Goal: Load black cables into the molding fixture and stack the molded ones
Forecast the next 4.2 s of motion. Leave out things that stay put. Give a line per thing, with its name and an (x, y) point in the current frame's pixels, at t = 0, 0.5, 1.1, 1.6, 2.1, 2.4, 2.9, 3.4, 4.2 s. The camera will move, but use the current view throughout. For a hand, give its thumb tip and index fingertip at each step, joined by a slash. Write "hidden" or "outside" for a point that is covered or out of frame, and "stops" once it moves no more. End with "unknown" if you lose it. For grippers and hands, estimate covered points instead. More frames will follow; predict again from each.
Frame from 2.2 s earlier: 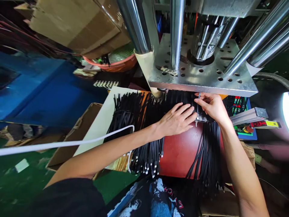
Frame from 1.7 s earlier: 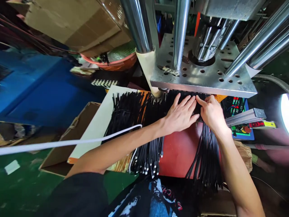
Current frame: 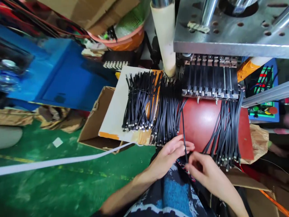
pair of flat black cables: (186, 151) (198, 154) (209, 137) (205, 134) (204, 130) (204, 127) (229, 96) (225, 87) (227, 85)
left hand: (186, 148)/(188, 138) (205, 152)/(204, 157) (211, 143)/(212, 131) (219, 126)/(218, 128) (222, 121)/(215, 120) (223, 111)/(218, 113) (219, 72)/(218, 73) (221, 95)/(224, 92) (224, 106)/(228, 93)
right hand: (188, 163)/(191, 168) (189, 179)/(192, 190) (205, 138)/(200, 144) (205, 134)/(202, 140) (206, 129)/(207, 138) (202, 128)/(205, 139) (239, 84)/(237, 95) (227, 70)/(231, 80) (237, 81)/(227, 79)

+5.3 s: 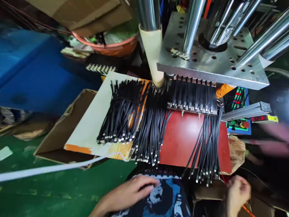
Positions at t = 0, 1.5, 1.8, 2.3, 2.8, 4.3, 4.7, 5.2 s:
single black cable with metal plug: hidden hidden hidden (187, 159) (212, 178) (159, 155) (167, 141) (167, 141)
left hand: (153, 189)/(159, 184) (155, 156)/(155, 158) (151, 155)/(154, 158) (152, 155)/(153, 161) (152, 158)/(153, 162) (154, 194)/(157, 201) (133, 163)/(142, 160) (129, 136)/(133, 133)

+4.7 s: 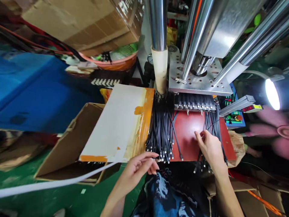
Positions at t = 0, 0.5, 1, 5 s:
left hand: (154, 157)/(159, 156) (145, 137)/(146, 135) (145, 137)/(145, 134) unknown
right hand: (194, 132)/(198, 138) (192, 148)/(195, 156) (189, 151)/(187, 152) (242, 204)/(242, 200)

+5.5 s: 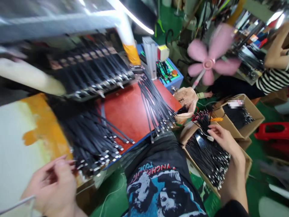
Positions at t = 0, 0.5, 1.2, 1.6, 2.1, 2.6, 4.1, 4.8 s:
bunch of black cables with molded ends: (95, 72) (95, 72) (1, 65) (98, 150) (127, 139) (66, 156) (23, 165) (23, 165)
pair of flat black cables: hidden hidden hidden hidden hidden hidden (138, 149) (119, 125)
right hand: (208, 133)/(208, 129) (101, 72)/(99, 64) (51, 73)/(70, 76) (83, 127)/(99, 129) (191, 98)/(195, 99) (21, 165)/(59, 158) (149, 145)/(154, 156) (114, 131)/(127, 137)

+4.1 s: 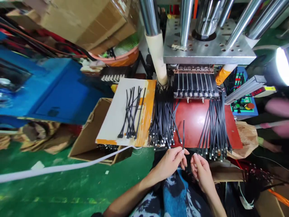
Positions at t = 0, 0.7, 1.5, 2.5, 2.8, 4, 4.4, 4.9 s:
pair of flat black cables: (184, 151) (191, 129) (182, 122) (177, 85) (179, 84) (180, 83) stops
pair of flat black cables: hidden hidden hidden hidden hidden hidden (182, 148) (191, 140)
left hand: (187, 150)/(190, 155) (191, 134)/(194, 129) (192, 112)/(188, 116) (172, 101)/(179, 94) (176, 101)/(180, 94) (175, 84)/(177, 76) (180, 149)/(182, 140) (193, 132)/(198, 138)
right hand: (194, 156)/(190, 165) (187, 130)/(189, 139) (183, 129)/(186, 137) (175, 77)/(179, 84) (177, 78)/(182, 82) (186, 87)/(181, 85) (189, 154)/(191, 159) (198, 160)/(204, 172)

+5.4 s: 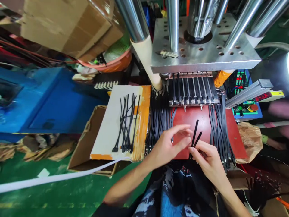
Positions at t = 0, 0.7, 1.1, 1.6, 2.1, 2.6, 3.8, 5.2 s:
pair of flat black cables: (194, 142) (186, 139) (190, 129) (185, 90) (186, 91) (186, 94) (187, 92) (186, 91)
left hand: (192, 140)/(193, 128) (197, 129)/(191, 131) (178, 88)/(177, 89) (178, 109)/(184, 102) (185, 111)/(189, 99) (186, 112)/(187, 97) (184, 80)/(187, 80) (203, 165)/(207, 175)
right hand: (188, 148)/(190, 158) (185, 138)/(188, 148) (185, 132)/(191, 140) (181, 85)/(186, 92) (179, 84)/(184, 86) (190, 101)/(187, 96) (191, 71)/(185, 71) (203, 190)/(196, 175)

